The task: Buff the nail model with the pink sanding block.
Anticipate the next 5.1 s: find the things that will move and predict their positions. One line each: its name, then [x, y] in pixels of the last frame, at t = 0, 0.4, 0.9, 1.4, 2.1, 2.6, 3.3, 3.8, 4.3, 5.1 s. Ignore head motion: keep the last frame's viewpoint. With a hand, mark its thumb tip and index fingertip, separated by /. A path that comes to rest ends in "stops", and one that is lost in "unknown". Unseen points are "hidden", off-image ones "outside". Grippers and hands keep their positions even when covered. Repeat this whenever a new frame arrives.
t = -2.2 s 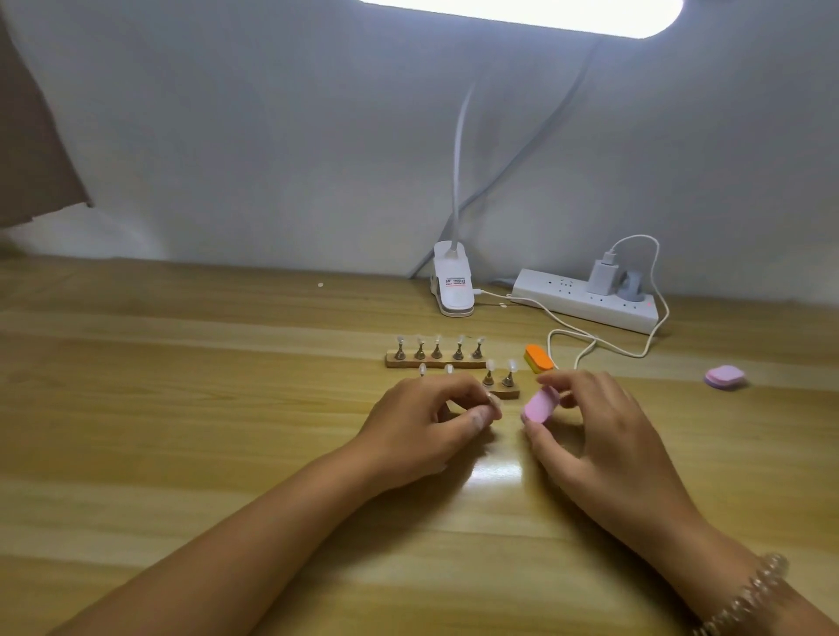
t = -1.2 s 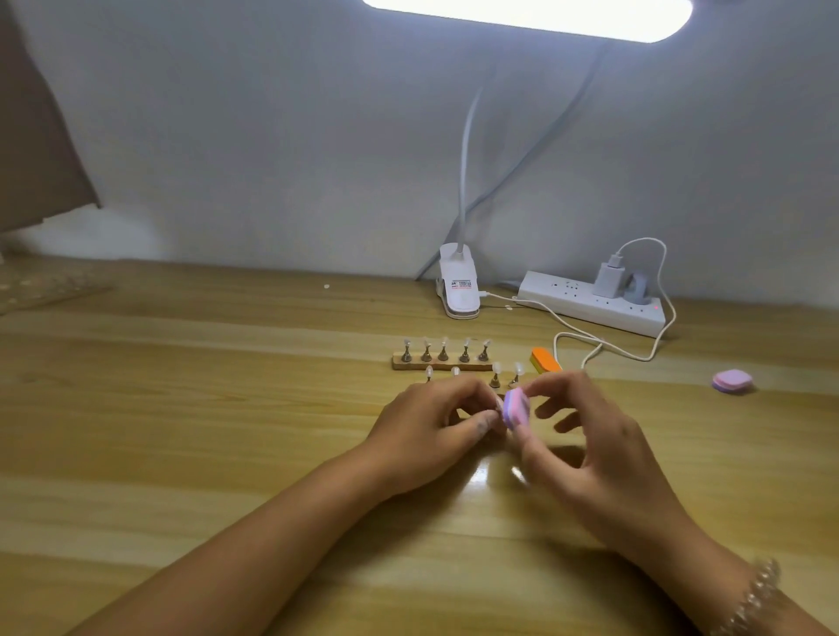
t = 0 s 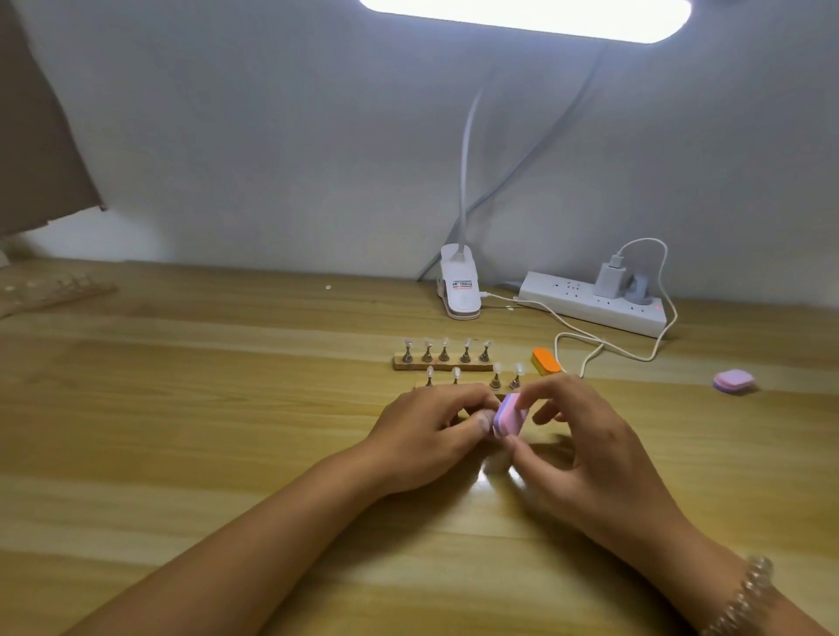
pink sanding block: [509, 416] [516, 409] [515, 408] [508, 417] [521, 405] [505, 418] [528, 402] [509, 414] [517, 405] [518, 402]
right hand: [506, 442]/[519, 417] [506, 432]/[519, 405] [509, 426]/[521, 402] [499, 438]/[509, 413] [514, 428]/[529, 408] [501, 445]/[505, 418] [522, 425]/[535, 407] [503, 439]/[508, 414] [508, 420]/[513, 400] [511, 428]/[522, 398]

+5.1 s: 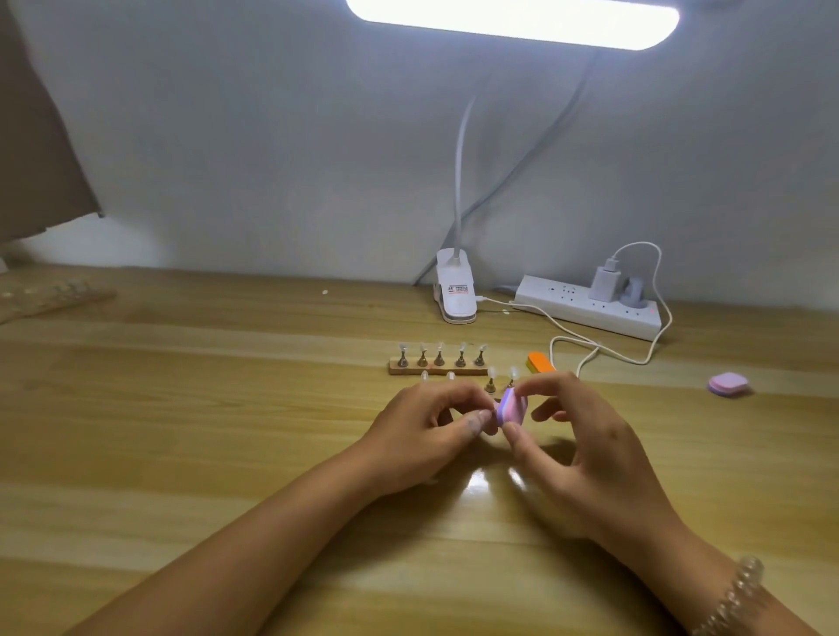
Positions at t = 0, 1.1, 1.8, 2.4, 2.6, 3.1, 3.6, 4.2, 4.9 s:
pink sanding block: [511, 407] [523, 406] [496, 434] [511, 417] [502, 423] [527, 398] [515, 406] stops
right hand: [504, 432]/[515, 402] [512, 427]/[531, 405] [488, 460]/[500, 423] [501, 439]/[520, 411] [493, 445]/[505, 414] [520, 417]/[533, 396] [510, 422]/[517, 399] [506, 427]/[514, 403] [503, 428]/[514, 403]

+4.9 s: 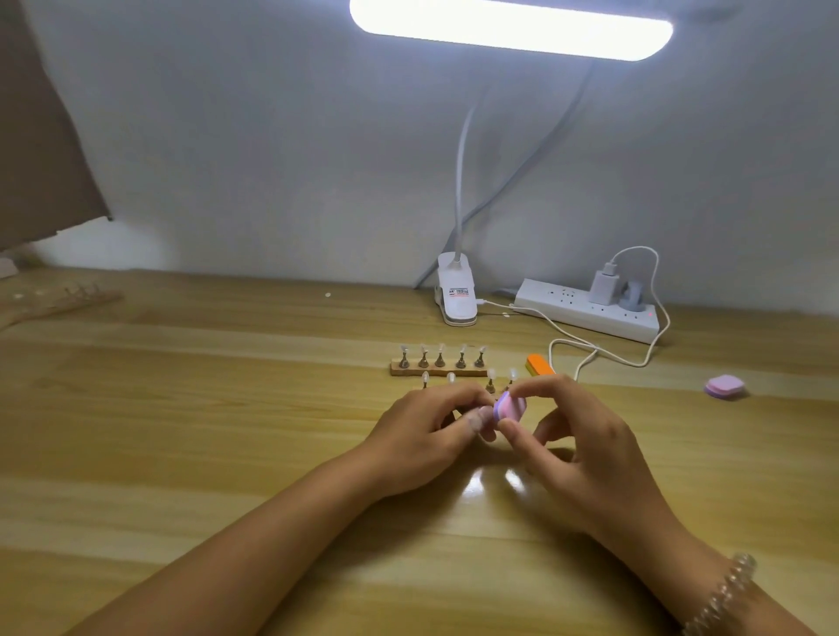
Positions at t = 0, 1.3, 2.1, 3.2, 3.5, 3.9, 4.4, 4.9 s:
right hand: [502, 427]/[512, 403] [503, 432]/[515, 406] [507, 429]/[519, 402] [498, 447]/[518, 406] [499, 438]/[521, 403] [500, 435]/[520, 404] [506, 423]/[525, 404] [496, 434]/[506, 405]

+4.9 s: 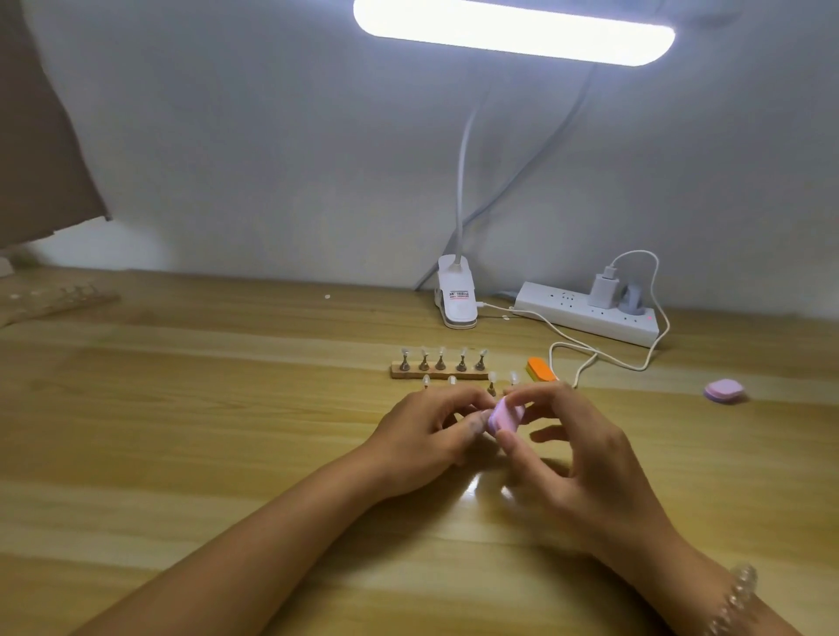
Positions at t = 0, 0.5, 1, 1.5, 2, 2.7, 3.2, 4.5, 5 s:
pink sanding block: [505, 417] [513, 416] [532, 405] [502, 419] [512, 413] [502, 419] [530, 399] [513, 410] [522, 405]
right hand: [498, 437]/[508, 409] [502, 434]/[518, 414] [521, 417]/[538, 403] [498, 443]/[506, 417] [507, 432]/[517, 413] [500, 443]/[507, 415] [521, 423]/[535, 402] [505, 432]/[520, 408] [515, 427]/[526, 408]

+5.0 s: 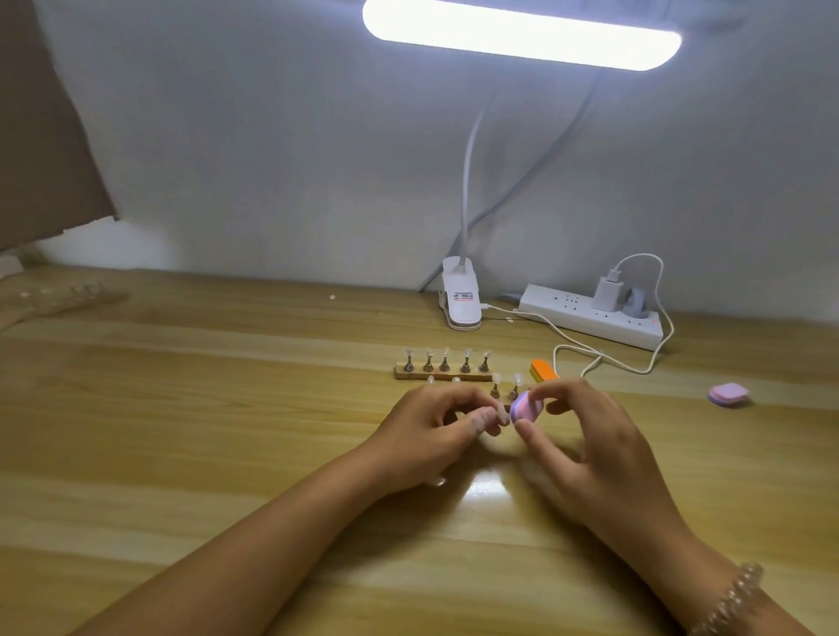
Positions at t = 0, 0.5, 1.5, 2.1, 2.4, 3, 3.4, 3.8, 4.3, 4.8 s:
pink sanding block: [526, 407] [509, 412] [521, 412] [517, 411] [512, 412] [501, 418] [518, 408] [512, 416] [519, 412] [522, 412]
right hand: [518, 429]/[530, 410] [504, 436]/[513, 415] [515, 421]/[524, 409] [509, 430]/[516, 409] [504, 432]/[510, 412] [499, 436]/[505, 420] [511, 423]/[522, 409] [504, 434]/[516, 417] [512, 431]/[525, 418] [511, 426]/[522, 413]

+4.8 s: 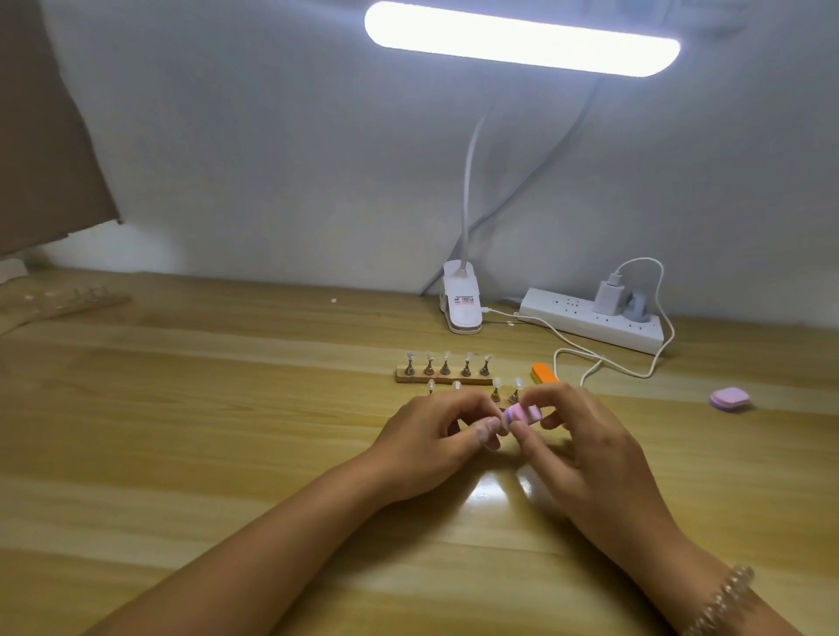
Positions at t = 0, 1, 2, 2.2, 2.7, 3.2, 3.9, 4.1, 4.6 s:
pink sanding block: [522, 416] [532, 410] [555, 442] stops
nail model on small metal stand: [502, 421] [503, 418] [509, 423] [523, 413] [524, 412] [518, 422] [503, 428] [508, 427] [499, 427]
wooden nail holder bar: [478, 407] [478, 407] [478, 407] [478, 407] [487, 423] [490, 435] [476, 413] [475, 408] [484, 404]
left hand: [493, 421]/[503, 431] [495, 418]/[501, 425] [501, 421]/[506, 421] [460, 380]/[444, 353] [475, 428]/[477, 405] [487, 441]/[487, 416] [465, 408]/[460, 385] [463, 399]/[451, 370] [498, 438]/[499, 434]
right hand: [511, 430]/[522, 417] [521, 422]/[531, 398] [509, 445]/[515, 425] [527, 428]/[534, 413] [529, 435]/[536, 415] [522, 443]/[525, 422] [507, 445]/[514, 427] [507, 436]/[517, 427] [540, 453]/[546, 421]

